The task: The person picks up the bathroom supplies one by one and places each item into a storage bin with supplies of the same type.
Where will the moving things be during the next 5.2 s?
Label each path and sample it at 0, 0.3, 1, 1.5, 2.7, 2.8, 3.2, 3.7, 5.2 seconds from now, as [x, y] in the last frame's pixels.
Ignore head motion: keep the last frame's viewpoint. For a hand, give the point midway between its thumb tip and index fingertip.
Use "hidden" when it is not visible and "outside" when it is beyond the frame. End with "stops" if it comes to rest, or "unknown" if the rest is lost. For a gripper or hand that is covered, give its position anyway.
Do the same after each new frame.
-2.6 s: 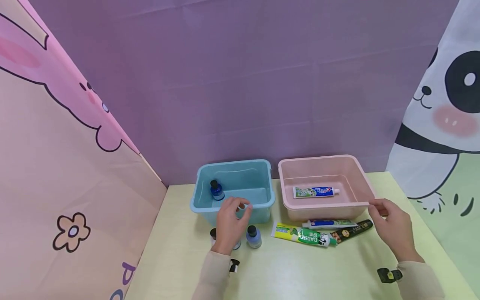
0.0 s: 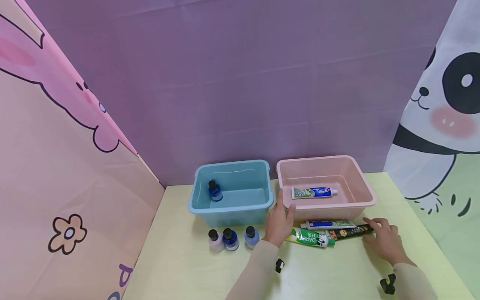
black toothpaste tube: [352, 232] [353, 234] [356, 238] [356, 236] [355, 229] [355, 229] [359, 224] [361, 220] [362, 209]
right hand: [354, 225] [357, 228] [359, 237] [361, 230] [362, 216] [363, 215] [368, 211] [371, 207] [376, 197]

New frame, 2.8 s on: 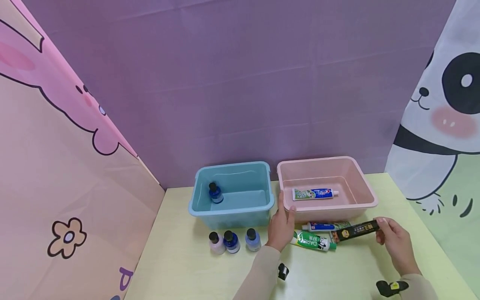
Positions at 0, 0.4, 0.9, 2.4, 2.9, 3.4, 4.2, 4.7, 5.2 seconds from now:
black toothpaste tube: [357, 230] [360, 225] [362, 221] [364, 210] [359, 202] [355, 196] [346, 189] [343, 187] [339, 186]
right hand: [365, 216] [370, 213] [373, 208] [377, 198] [372, 191] [370, 187] [359, 180] [355, 176] [350, 175]

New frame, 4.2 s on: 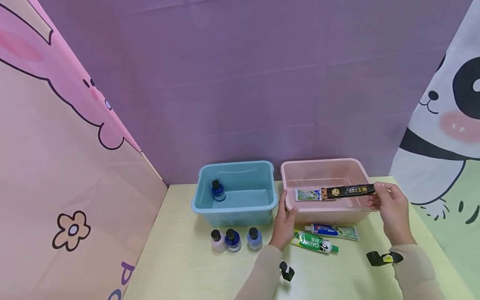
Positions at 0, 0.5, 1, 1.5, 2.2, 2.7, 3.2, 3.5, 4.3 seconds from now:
black toothpaste tube: [350, 191] [347, 189] [343, 188] [339, 186] [335, 186] [332, 188] [329, 188] [324, 190] [313, 190]
right hand: [364, 182] [360, 179] [355, 178] [349, 175] [342, 172] [336, 173] [330, 174] [323, 177] [310, 176]

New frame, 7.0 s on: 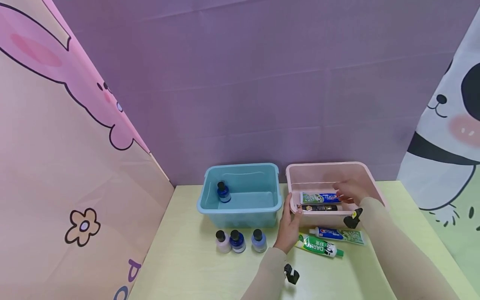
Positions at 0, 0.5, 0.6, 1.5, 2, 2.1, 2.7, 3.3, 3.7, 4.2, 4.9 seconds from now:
right hand: [325, 181] [326, 184] [329, 184] [348, 218] [351, 228] [353, 230] [351, 234] [349, 236] [344, 235] [345, 236] [351, 241]

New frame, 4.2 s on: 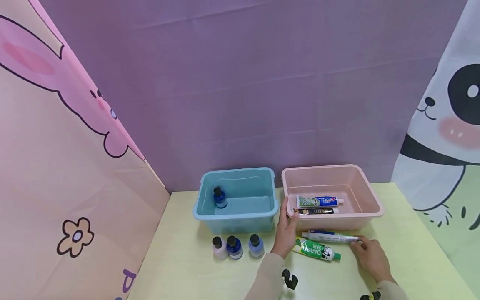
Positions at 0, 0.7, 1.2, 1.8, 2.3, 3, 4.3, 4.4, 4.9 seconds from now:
blue and white toothpaste tube: [331, 237] [338, 240] [342, 239] [349, 237] [353, 233] [354, 231] [358, 215] [357, 212] [353, 202]
right hand: [342, 239] [348, 243] [352, 241] [361, 236] [365, 228] [368, 225] [373, 204] [371, 201] [365, 190]

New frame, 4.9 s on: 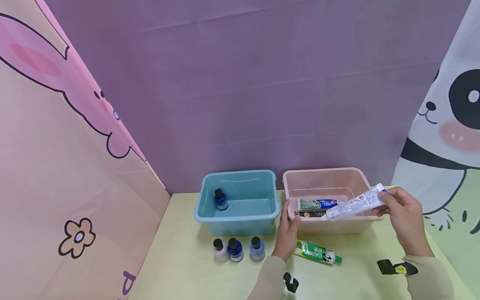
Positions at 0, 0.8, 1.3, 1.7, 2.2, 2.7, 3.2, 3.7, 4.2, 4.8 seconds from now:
blue and white toothpaste tube: [355, 205] [354, 193] [349, 187] [347, 183] [342, 181] [335, 182] [331, 182] [329, 183] [324, 184] [319, 187]
right hand: [367, 193] [364, 179] [358, 172] [354, 167] [345, 165] [336, 167] [331, 168] [330, 171] [324, 173] [323, 176]

